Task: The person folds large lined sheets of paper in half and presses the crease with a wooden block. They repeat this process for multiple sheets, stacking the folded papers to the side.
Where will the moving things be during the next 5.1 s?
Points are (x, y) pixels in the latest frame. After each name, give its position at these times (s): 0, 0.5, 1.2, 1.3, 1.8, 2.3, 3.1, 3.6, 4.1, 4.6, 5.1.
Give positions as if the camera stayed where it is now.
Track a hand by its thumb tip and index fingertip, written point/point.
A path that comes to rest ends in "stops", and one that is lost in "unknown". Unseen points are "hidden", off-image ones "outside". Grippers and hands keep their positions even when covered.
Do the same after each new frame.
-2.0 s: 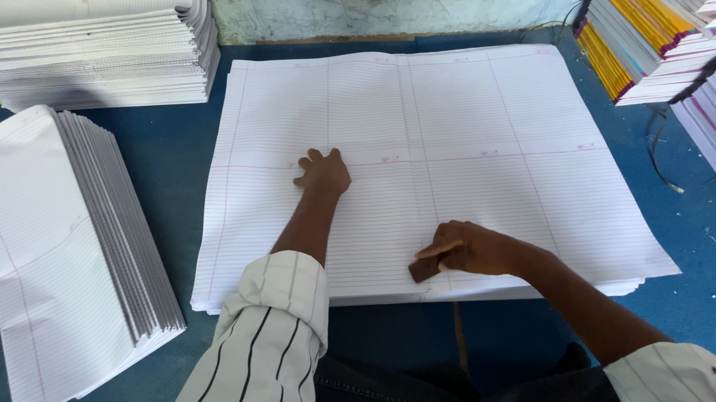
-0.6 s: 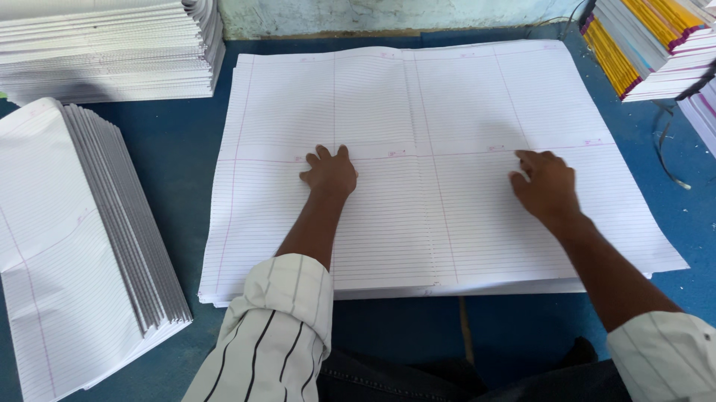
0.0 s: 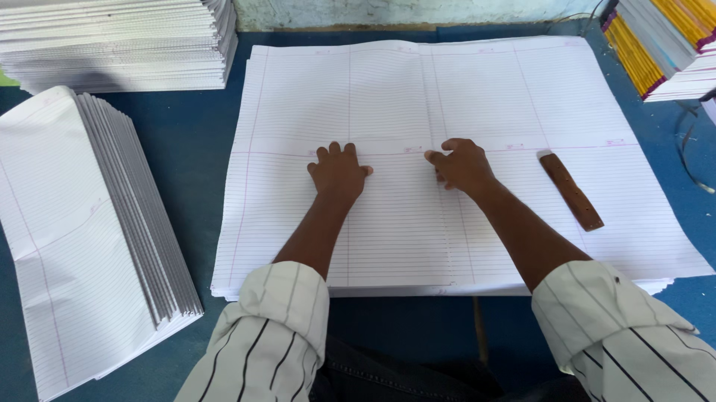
bunch of large lined paper sheets: (341, 156) (343, 157) (353, 156) (361, 156) (414, 159) (451, 160) (450, 161) (432, 162) (409, 163) stops
left hand: (369, 169)/(348, 154) (339, 160)/(334, 148) (305, 167)/(296, 153) (296, 167)/(279, 154) (311, 162)/(298, 162) (341, 163)/(330, 161) (357, 165)/(342, 169) (364, 169)/(343, 167) (362, 165)/(356, 165) (383, 153)/(364, 164) (363, 157)/(358, 159)
right hand: (428, 156)/(448, 149) (420, 153)/(435, 166) (430, 142)/(441, 151) (439, 142)/(446, 152) (494, 142)/(508, 136) (530, 140)/(541, 136) (484, 128)/(495, 126) (444, 134)/(459, 133) (388, 148)/(401, 150) (377, 158)/(391, 175) (406, 153)/(410, 144)

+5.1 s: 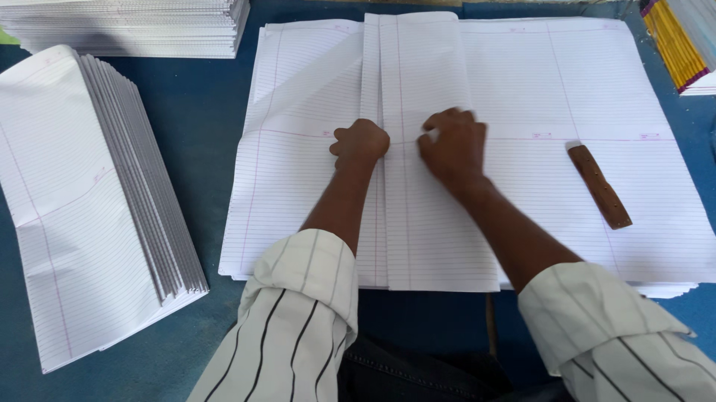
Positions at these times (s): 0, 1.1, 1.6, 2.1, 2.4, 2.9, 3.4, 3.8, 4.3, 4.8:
bunch of large lined paper sheets: (423, 148) (416, 148) (415, 147) (413, 147) (412, 149) (412, 149) (411, 148) (413, 151) (406, 149) (407, 149)
left hand: (378, 141)/(372, 142) (365, 149)/(358, 143) (362, 149)/(358, 144) (358, 150)/(359, 146) (357, 147)/(358, 149) (357, 144)/(351, 148) (371, 145)/(366, 144) (403, 185)/(373, 159) stops
right hand: (424, 139)/(429, 130) (434, 140)/(457, 109) (423, 144)/(453, 110) (419, 146)/(449, 110) (417, 148)/(446, 112) (417, 152)/(446, 115) (415, 151)/(445, 114) (426, 139)/(446, 114) (506, 139)/(525, 112) (570, 181)/(605, 164)

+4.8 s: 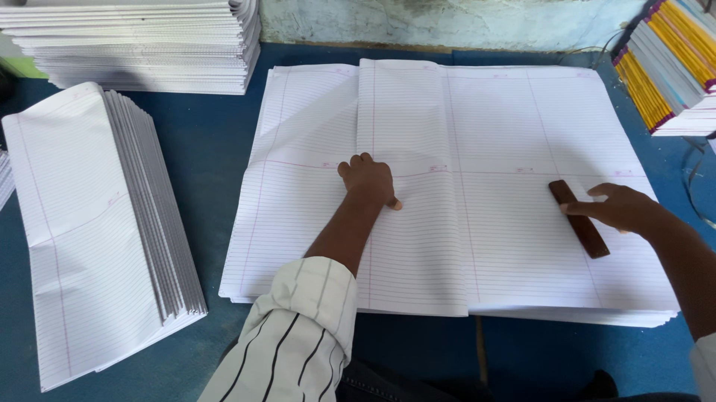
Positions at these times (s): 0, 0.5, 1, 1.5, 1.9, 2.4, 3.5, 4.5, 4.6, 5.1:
brown wooden block: (578, 219) (579, 211) (483, 167) (464, 190) (463, 189) (455, 162) (442, 99) (446, 85) (448, 88) (456, 116)
left hand: (401, 210)/(375, 187) (400, 210)/(376, 185) (403, 208)/(380, 186) (403, 208)/(383, 163) (401, 210)/(384, 163) (397, 216)/(387, 150) (394, 217)/(386, 154) (394, 194)/(390, 155) (395, 201)/(390, 154) (397, 218)/(389, 158)
right hand: (563, 211)/(595, 195) (568, 220)/(578, 215) (486, 174)/(474, 155) (457, 198)/(451, 176) (458, 201)/(453, 179) (454, 175)/(449, 155) (444, 116)/(446, 99) (449, 100)/(455, 85) (450, 104)/(456, 88) (452, 130)/(454, 113)

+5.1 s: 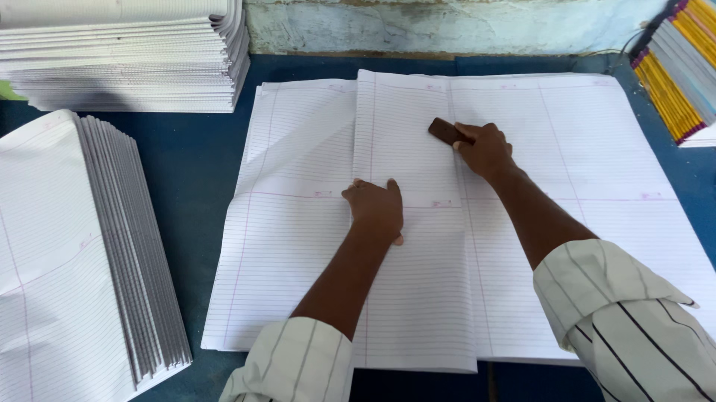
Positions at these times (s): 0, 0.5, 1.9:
brown wooden block: (460, 140) (458, 166) (464, 231)
left hand: (396, 246)/(386, 178) (398, 241)/(390, 188) (401, 255)/(383, 210)
right hand: (454, 145)/(456, 126) (455, 175)/(449, 157) (463, 240)/(449, 220)

